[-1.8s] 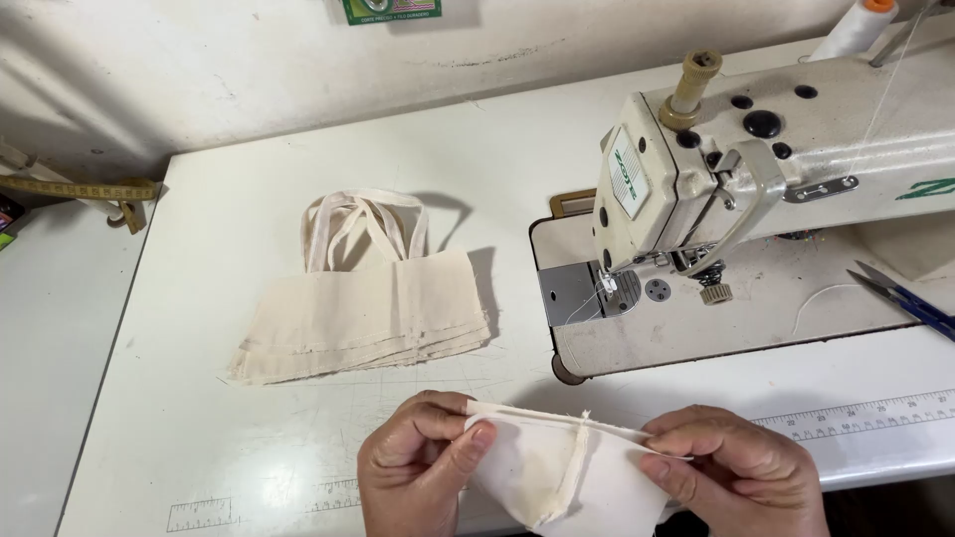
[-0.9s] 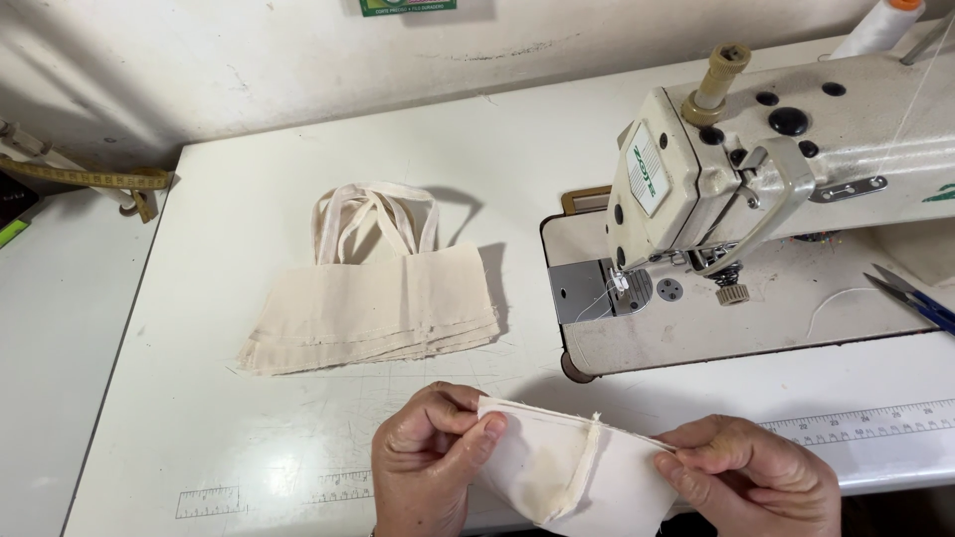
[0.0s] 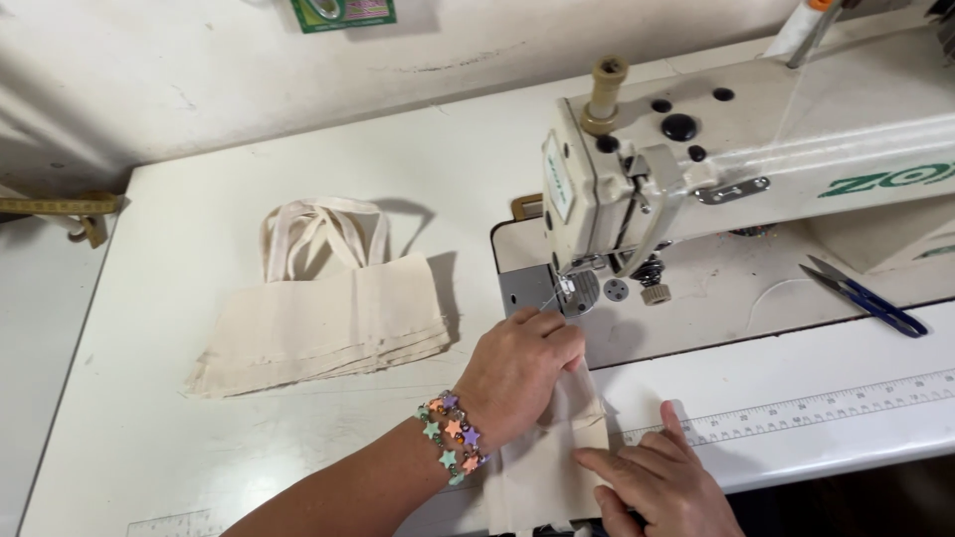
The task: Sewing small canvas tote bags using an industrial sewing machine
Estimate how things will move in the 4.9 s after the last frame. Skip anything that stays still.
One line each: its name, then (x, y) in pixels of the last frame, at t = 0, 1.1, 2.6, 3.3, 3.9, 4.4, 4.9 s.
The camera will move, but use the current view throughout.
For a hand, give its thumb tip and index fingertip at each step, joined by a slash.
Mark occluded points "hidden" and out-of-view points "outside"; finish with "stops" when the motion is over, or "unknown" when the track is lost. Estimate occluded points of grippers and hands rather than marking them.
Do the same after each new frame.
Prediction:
small cream canvas tote bag: (548, 447) (540, 434) (533, 369) stops
left hand: (558, 351)/(566, 369) (577, 471)/(609, 415) (557, 385)/(582, 356) stops
right hand: (607, 479)/(583, 454) (611, 483)/(592, 493) (608, 327)/(582, 296) (604, 317)/(579, 297) stops

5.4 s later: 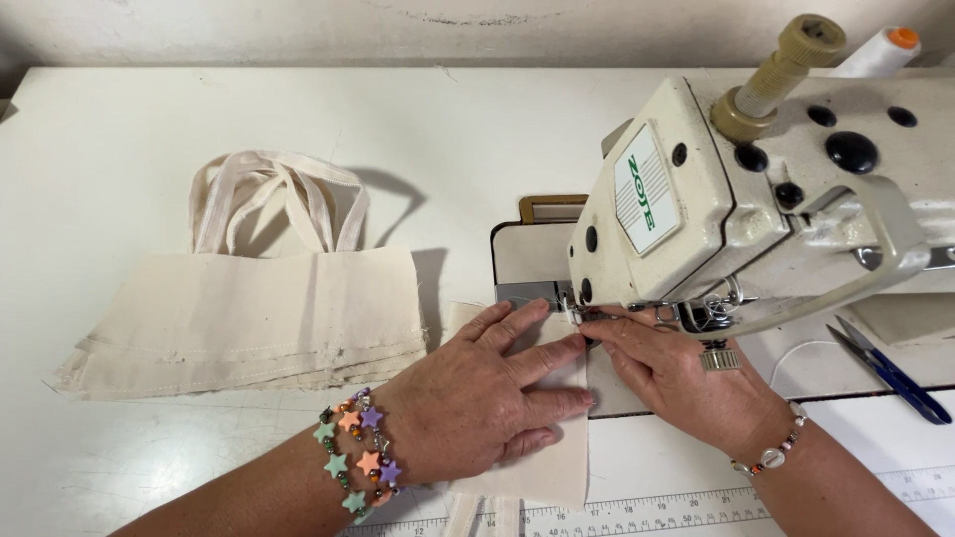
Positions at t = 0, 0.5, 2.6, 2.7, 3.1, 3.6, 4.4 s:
small cream canvas tote bag: (518, 406) (518, 407) (526, 390) (517, 400) (501, 390) (502, 395) (520, 411)
left hand: (556, 437)/(587, 403) (557, 439)/(586, 403) (563, 419)/(595, 390) (556, 423)/(587, 393) (533, 427)/(574, 390) (536, 424)/(570, 390) (553, 441)/(582, 409)
right hand: (617, 358)/(600, 316) (651, 340)/(626, 323) (682, 326)/(636, 324) (685, 325)/(710, 340) (911, 348)/outside (873, 348)/(930, 350) (889, 354)/(946, 353)

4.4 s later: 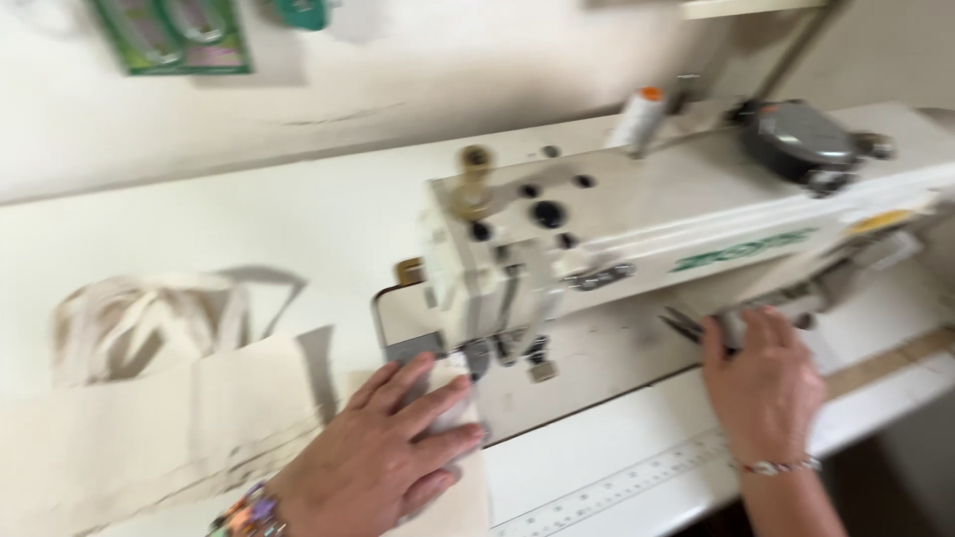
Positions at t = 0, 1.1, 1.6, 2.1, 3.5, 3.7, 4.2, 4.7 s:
small cream canvas tote bag: (422, 455) (410, 452) (411, 453) (409, 447) (409, 438) stops
left hand: (455, 474)/(479, 437) (448, 475)/(465, 437) (448, 473)/(465, 440) (449, 466)/(465, 428) (450, 480)/(454, 455) (449, 470)/(450, 452) (448, 474)/(464, 440) (450, 518)/(457, 439)
right hand: (711, 323)/(749, 313) (463, 508)/(466, 469) (466, 515)/(466, 472) (464, 515)/(469, 470) (468, 511)/(474, 476) (465, 511)/(474, 476) (465, 514)/(469, 473) (475, 480)/(472, 409)

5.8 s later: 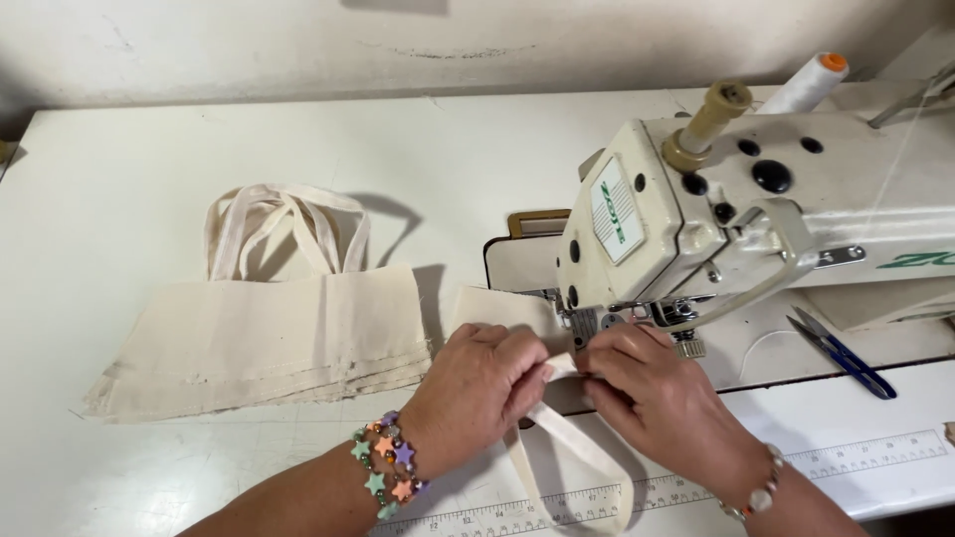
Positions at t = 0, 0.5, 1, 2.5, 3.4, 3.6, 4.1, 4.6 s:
small cream canvas tote bag: (518, 365) (524, 364) (524, 365) (514, 382) (514, 385) (513, 378) (511, 352) (510, 334)
left hand: (551, 370)/(535, 377) (549, 353)/(527, 366) (550, 360)/(535, 363) (578, 500)/(556, 417) (569, 519)/(573, 412) (569, 507)/(572, 406) (573, 461)/(574, 379) (558, 438)/(566, 365)
right hand: (589, 382)/(586, 371) (579, 370)/(580, 361) (568, 375)/(582, 367) (605, 384)/(574, 373) (606, 386)/(577, 377) (607, 380)/(580, 368) (613, 363)/(577, 337) (613, 371)/(580, 338)

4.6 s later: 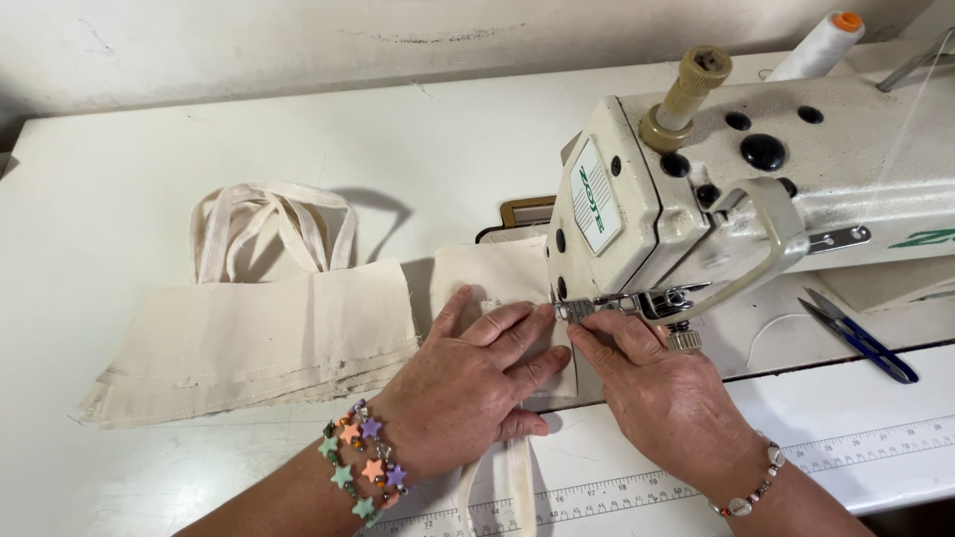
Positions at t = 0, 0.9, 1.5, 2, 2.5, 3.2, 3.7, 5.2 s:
small cream canvas tote bag: (503, 325) (500, 319) (499, 318) (493, 298) (486, 284) (487, 275) (488, 274) (482, 262)
left hand: (553, 431)/(561, 356) (545, 441)/(555, 368) (542, 436)/(552, 367) (540, 417)/(553, 346) (536, 393)/(549, 328) (527, 375)/(543, 316) (526, 374)/(542, 316) (522, 361)/(539, 301)
right hand: (612, 360)/(576, 327) (612, 370)/(579, 340) (609, 370)/(579, 340) (609, 372)/(578, 343) stops

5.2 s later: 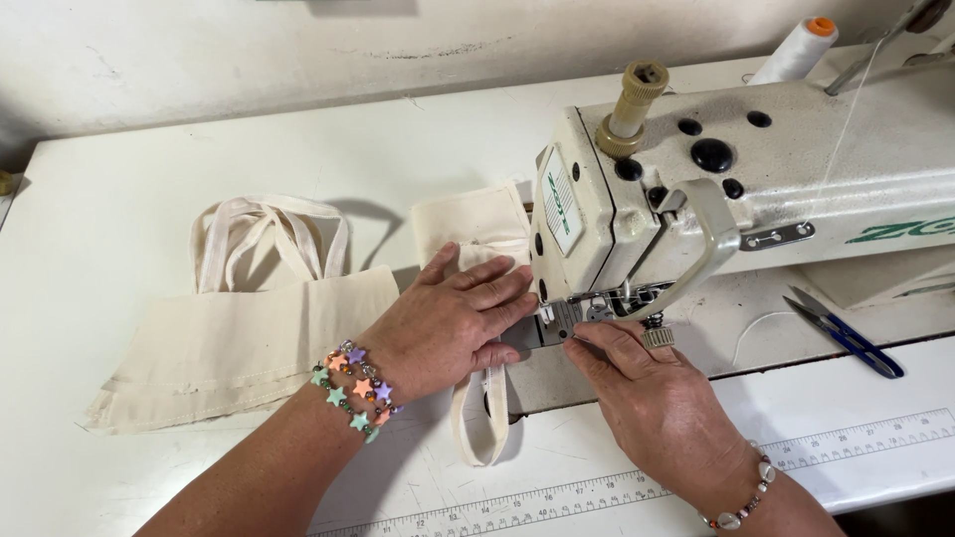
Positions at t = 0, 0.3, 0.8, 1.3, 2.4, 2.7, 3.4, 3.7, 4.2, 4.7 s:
small cream canvas tote bag: (477, 263) (478, 258) (474, 261) (475, 263) (479, 265) (475, 262) (477, 343) (484, 352) (529, 418) (497, 492)
blue-handled thread snips: (843, 333) (843, 333) (843, 333) (843, 333) (851, 336) (848, 333) (837, 335) (837, 339) (829, 338) (821, 346)
left hand: (518, 358)/(534, 300) (515, 357)/(534, 304) (515, 360)/(535, 305) (514, 356)/(533, 303) (521, 357)/(535, 299) (520, 354)/(535, 298) (515, 371)/(503, 336) (532, 345)/(531, 283) (548, 351)/(508, 352) (529, 437)/(484, 437)
right hand: (600, 371)/(572, 345) (739, 312)/(764, 286) (853, 297)/(899, 312) (860, 301)/(902, 311) (809, 312)/(843, 317) (798, 322)/(825, 314) (810, 321)/(828, 306) (805, 319)/(823, 304) (799, 319)/(818, 306) (785, 333)/(813, 329)

